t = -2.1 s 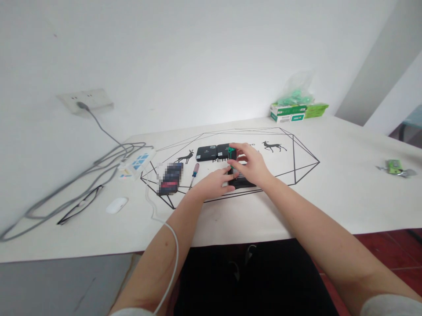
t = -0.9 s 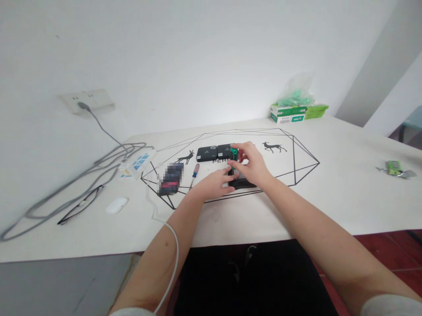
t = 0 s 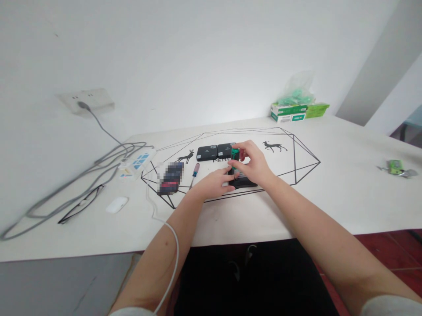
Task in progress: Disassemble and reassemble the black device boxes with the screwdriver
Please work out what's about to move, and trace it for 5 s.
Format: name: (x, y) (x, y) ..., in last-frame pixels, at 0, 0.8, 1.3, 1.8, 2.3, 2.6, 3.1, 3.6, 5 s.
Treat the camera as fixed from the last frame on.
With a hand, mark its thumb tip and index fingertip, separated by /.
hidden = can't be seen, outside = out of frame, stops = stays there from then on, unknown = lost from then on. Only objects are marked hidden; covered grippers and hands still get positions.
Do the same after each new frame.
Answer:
green and black screwdriver: (235, 158) (234, 157) (236, 155) (240, 150) (262, 145) (267, 157) (267, 164) stops
small red and blue screwdriver: (195, 173) (195, 173) (195, 173) (195, 173) (196, 168) (196, 166) (207, 158) (207, 157) (209, 163)
black device case shell: (243, 185) (243, 185) (244, 185) (244, 185) (244, 185) (244, 185) (238, 185) (234, 185) (232, 187)
left hand: (234, 189)/(240, 178) (234, 190)/(240, 170) (234, 189)/(239, 171) (232, 176)/(232, 179) (199, 165)/(197, 164) (197, 163)/(195, 161) (205, 151)/(197, 146) (209, 151)/(201, 144) (216, 165)/(206, 154)
right hand: (230, 161)/(230, 148) (231, 160)/(229, 148) (232, 158)/(232, 145) (238, 151)/(242, 138) (258, 142)/(260, 131) (267, 160)/(266, 153) (243, 190)/(236, 167) (238, 190)/(232, 166) (241, 195)/(230, 168)

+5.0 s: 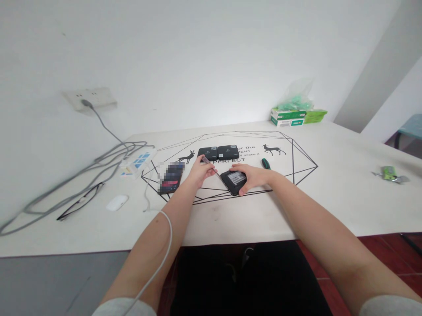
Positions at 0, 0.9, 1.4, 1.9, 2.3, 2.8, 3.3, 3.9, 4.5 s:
small red and blue screwdriver: (209, 164) (213, 165) (206, 170) (199, 175) stops
black device cover with label and metal plate: (235, 179) (235, 178) (234, 179) (234, 178) (236, 177) (237, 177) (237, 177) (247, 157) (249, 158)
black device case shell: (231, 188) (231, 187) (229, 186) (230, 183) (232, 181) (232, 180) (232, 180) (244, 185) (234, 175)
right hand: (240, 197)/(229, 170) (240, 196)/(229, 170) (232, 198)/(222, 174) (231, 195)/(225, 172) (233, 191)/(228, 170) (234, 188)/(229, 170) (233, 188)/(229, 170) (242, 162)/(237, 150) (266, 148)/(251, 145)

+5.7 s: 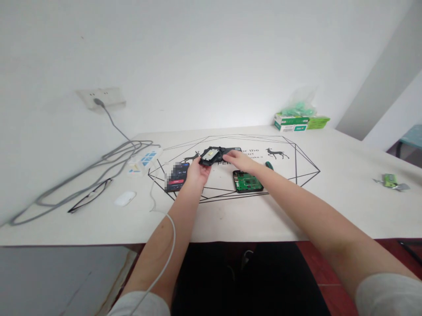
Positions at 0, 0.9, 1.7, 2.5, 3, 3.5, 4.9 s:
black device cover with label and metal plate: (212, 155) (241, 191) stops
green circuit board: (248, 182) (240, 169) (237, 170) (239, 173) (241, 171) (242, 169) (267, 168)
right hand: (223, 156)/(225, 158) (246, 169)/(248, 170) (239, 172)/(237, 173) (232, 173)/(228, 172) (230, 169)/(228, 168) (229, 162)/(227, 160) (264, 159)/(267, 159)

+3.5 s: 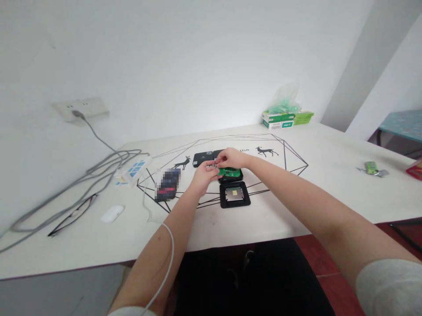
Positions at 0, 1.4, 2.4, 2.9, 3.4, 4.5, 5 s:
green circuit board: (230, 172) (252, 169) stops
left hand: (222, 169)/(216, 163) (224, 177)/(223, 179) (232, 208)/(230, 195) unknown
right hand: (221, 165)/(218, 163) (255, 159)/(258, 158) (229, 167)/(228, 152) (226, 171)/(223, 155) (221, 178)/(219, 162) (225, 168)/(224, 161) (231, 161)/(221, 160)

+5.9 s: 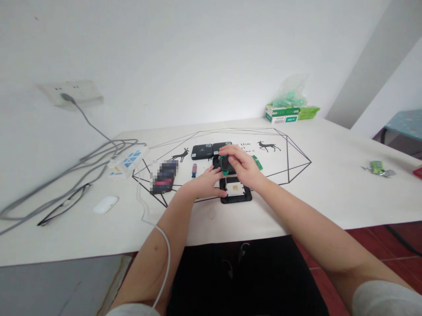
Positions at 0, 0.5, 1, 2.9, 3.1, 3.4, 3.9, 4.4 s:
green and black screwdriver: (225, 167) (227, 167) (228, 166) (229, 165) (232, 163) (237, 160) (247, 152) (246, 161)
left hand: (226, 197)/(230, 175) (226, 196)/(228, 176) (226, 196)/(229, 174) (227, 197)/(229, 175) (226, 194)/(230, 182) (230, 188)/(228, 189) (207, 167)/(209, 167) (234, 198)/(234, 177)
right hand: (230, 157)/(219, 156) (229, 157)/(218, 152) (222, 164)/(226, 154) (236, 156)/(226, 153) (229, 159)/(227, 151) (235, 153)/(235, 145) (244, 147)/(245, 140) (241, 150)/(242, 144)

